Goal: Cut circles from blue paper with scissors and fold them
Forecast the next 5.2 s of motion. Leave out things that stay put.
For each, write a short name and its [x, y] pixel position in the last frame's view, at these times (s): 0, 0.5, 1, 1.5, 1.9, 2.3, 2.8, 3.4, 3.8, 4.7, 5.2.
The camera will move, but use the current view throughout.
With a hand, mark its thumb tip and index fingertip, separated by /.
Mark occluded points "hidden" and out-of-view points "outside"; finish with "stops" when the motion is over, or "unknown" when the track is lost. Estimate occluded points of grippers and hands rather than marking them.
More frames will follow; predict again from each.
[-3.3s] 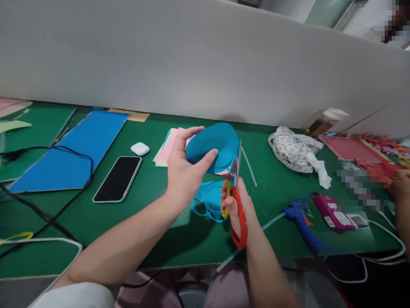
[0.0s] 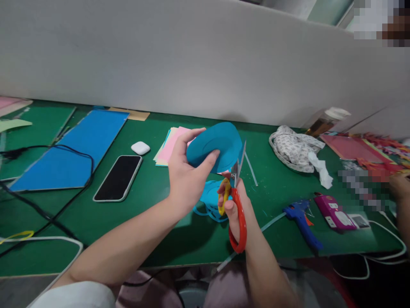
round blue paper pieces: [215, 148] [215, 148] [214, 148] [212, 146] [210, 145] [208, 144] [207, 143] [204, 143] [203, 142] [203, 144] [209, 151]
left hand: [216, 152]/[204, 131] [217, 153]/[205, 131] [216, 152]/[203, 130] [215, 150]/[202, 125] [214, 149]/[202, 121] [212, 146]/[199, 117] [210, 145]/[197, 112] [209, 146]/[194, 109] [209, 146]/[194, 109] [206, 147]/[195, 109] [214, 153]/[206, 117]
right hand: [227, 201]/[222, 174] [225, 200]/[221, 175] [223, 198]/[221, 176] [222, 195]/[220, 177] [223, 197]/[220, 179] [225, 200]/[220, 180] [223, 198]/[220, 181] [223, 201]/[220, 185] [224, 203]/[221, 186] [225, 207]/[224, 189] unknown

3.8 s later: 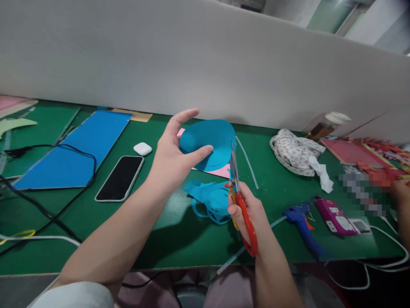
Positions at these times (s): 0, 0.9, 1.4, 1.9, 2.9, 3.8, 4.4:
round blue paper pieces: [207, 145] [206, 146] [212, 153] [217, 156] [217, 155] [215, 156] [212, 156]
left hand: [212, 148]/[198, 112] [210, 149]/[200, 112] [217, 155]/[210, 120] [224, 159]/[216, 125] [223, 158]/[217, 126] [221, 159]/[215, 125] [218, 161]/[214, 124]

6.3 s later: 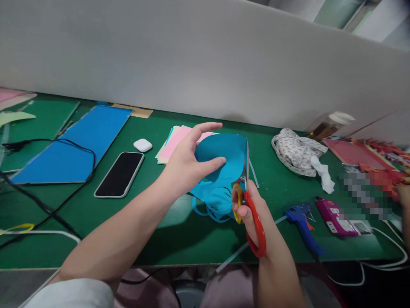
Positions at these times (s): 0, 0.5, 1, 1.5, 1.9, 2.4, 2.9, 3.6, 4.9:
round blue paper pieces: [220, 157] [218, 157] [215, 156] [213, 156] [212, 158] [212, 160] [208, 154] [233, 192] [240, 181]
red and yellow handled scissors: [247, 196] [246, 196] [246, 197] [247, 197] [249, 199] [253, 204] [256, 205] [255, 188] [267, 185]
left hand: [226, 159]/[222, 127] [225, 159]/[221, 126] [224, 158]/[220, 125] [221, 159]/[220, 126] [220, 162]/[221, 129] [216, 163]/[220, 131] [214, 157]/[214, 125] [227, 194]/[246, 160] [243, 179]/[241, 165]
right hand: [240, 205]/[227, 190] [238, 206]/[230, 184] [237, 207]/[230, 187] [237, 211]/[231, 191] [240, 215]/[232, 192] [243, 219]/[235, 197] [255, 225]/[239, 194] [237, 193]/[240, 176] [244, 185]/[253, 173]

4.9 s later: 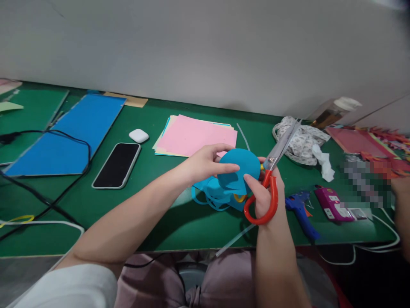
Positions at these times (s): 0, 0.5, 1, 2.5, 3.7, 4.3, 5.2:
round blue paper pieces: [239, 169] [237, 170] [239, 170] [238, 170] [213, 124] [212, 124] [197, 107]
red and yellow handled scissors: [267, 174] [266, 174] [267, 174] [266, 173] [241, 169] [251, 168] [222, 186]
left hand: [242, 167]/[240, 154] [241, 174]/[242, 159] [242, 174]/[242, 156] [239, 172]/[241, 156] [212, 127]/[205, 117] [210, 126]/[206, 117] [195, 111]/[185, 100]
right hand: [243, 173]/[253, 161] [243, 174]/[253, 162] [243, 173]/[253, 162] [243, 174]/[253, 162] [229, 169]/[240, 167] [239, 165]/[242, 164] [209, 189]/[207, 183]

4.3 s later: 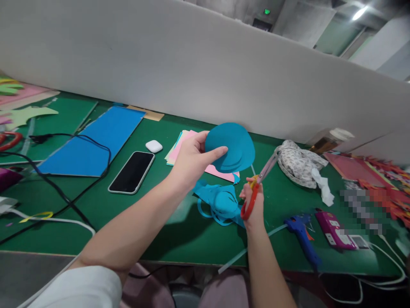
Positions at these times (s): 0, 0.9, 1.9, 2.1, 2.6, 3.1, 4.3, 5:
round blue paper pieces: [229, 146] [220, 133] [236, 150] [236, 150] [237, 152] [237, 153] [233, 147] [235, 149]
red and yellow handled scissors: [256, 186] [230, 200] [240, 199] stops
left hand: [229, 148]/[224, 140] [219, 137]/[210, 127] [233, 155]/[226, 147] [233, 156]/[228, 149] [234, 158]/[228, 150] [234, 157]/[227, 148] [231, 152]/[224, 134] [234, 155]/[225, 137]
right hand: [246, 181]/[247, 181] [220, 201]/[215, 196] [229, 196]/[223, 191] [225, 196]/[222, 190] [226, 194]/[223, 191] stops

